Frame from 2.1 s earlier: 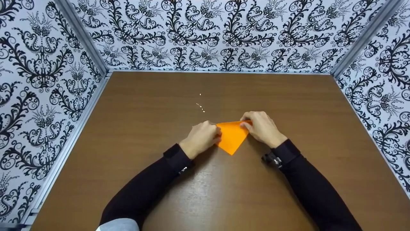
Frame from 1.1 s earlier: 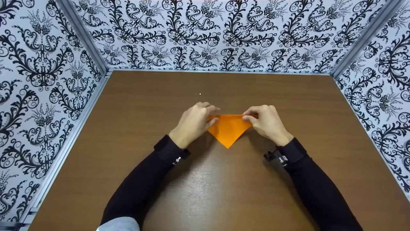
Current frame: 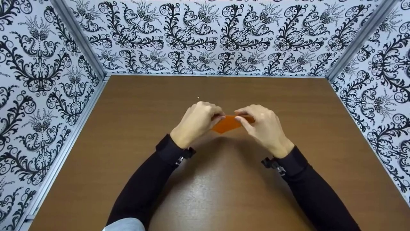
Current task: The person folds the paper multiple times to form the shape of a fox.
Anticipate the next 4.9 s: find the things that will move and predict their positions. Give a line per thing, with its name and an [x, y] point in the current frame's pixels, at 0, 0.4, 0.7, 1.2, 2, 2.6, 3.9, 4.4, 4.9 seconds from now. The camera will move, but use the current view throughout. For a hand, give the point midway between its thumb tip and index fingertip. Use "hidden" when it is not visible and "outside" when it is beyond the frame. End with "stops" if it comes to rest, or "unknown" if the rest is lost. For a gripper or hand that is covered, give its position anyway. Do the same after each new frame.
orange origami paper: [225, 123] [227, 127] [227, 129] [226, 121] [222, 117] [225, 121] [228, 128] [232, 120] [239, 115]
left hand: [226, 119] [228, 122] [229, 122] [223, 117] [218, 114] [222, 117] [228, 120] [219, 113] [210, 107]
right hand: [237, 118] [233, 122] [236, 122] [248, 118] [270, 109] [251, 109] [237, 123] [245, 117] [253, 113]

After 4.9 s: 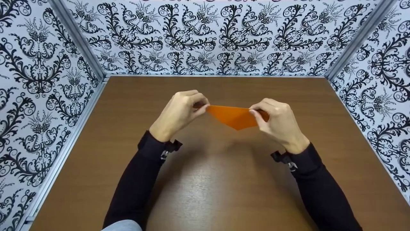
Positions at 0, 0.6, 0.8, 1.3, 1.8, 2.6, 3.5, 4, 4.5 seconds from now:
orange origami paper: [238, 116] [243, 112] [240, 114] [234, 124] [228, 137] [231, 143] [225, 135] stops
left hand: [209, 107] [197, 101] [202, 103] [214, 113] [218, 122] [223, 144] [221, 141] stops
right hand: [252, 113] [259, 109] [256, 111] [245, 118] [235, 129] [233, 134] [229, 148] [228, 156] [228, 155]

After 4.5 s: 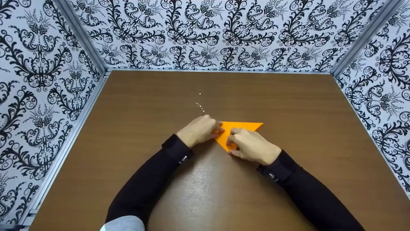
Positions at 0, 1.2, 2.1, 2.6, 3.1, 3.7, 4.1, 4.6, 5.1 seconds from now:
right hand: [231, 152] [231, 146] [231, 138] [233, 133] [231, 127] stops

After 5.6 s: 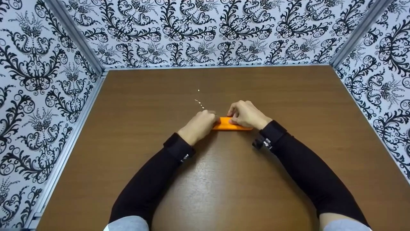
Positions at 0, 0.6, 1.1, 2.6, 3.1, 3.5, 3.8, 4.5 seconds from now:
left hand: [219, 125] [223, 123] [226, 124] [226, 133] [223, 134] [215, 134] [212, 133] [225, 128]

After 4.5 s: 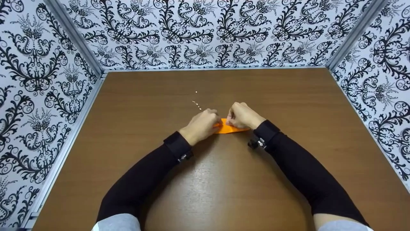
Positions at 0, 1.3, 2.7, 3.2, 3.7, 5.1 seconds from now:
right hand: [230, 125] [228, 133] [248, 134] [247, 134] [251, 124] [248, 122]

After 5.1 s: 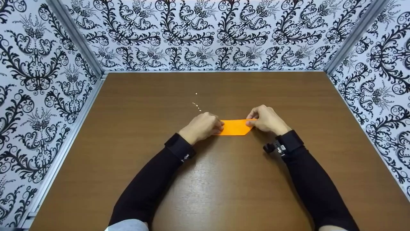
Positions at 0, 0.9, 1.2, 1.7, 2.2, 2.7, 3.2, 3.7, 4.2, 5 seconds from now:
orange origami paper: [229, 128] [229, 124] [229, 122] [226, 122] [225, 106] [223, 96] [224, 97] [228, 101] [229, 104] [231, 108]
left hand: [224, 133] [225, 124] [227, 118] [225, 120] [222, 105] [219, 98] [219, 99] [223, 103] [225, 106] [227, 110]
right hand: [248, 124] [249, 119] [248, 117] [245, 113] [244, 99] [225, 118] [227, 119] [229, 116] [233, 109] [240, 102]

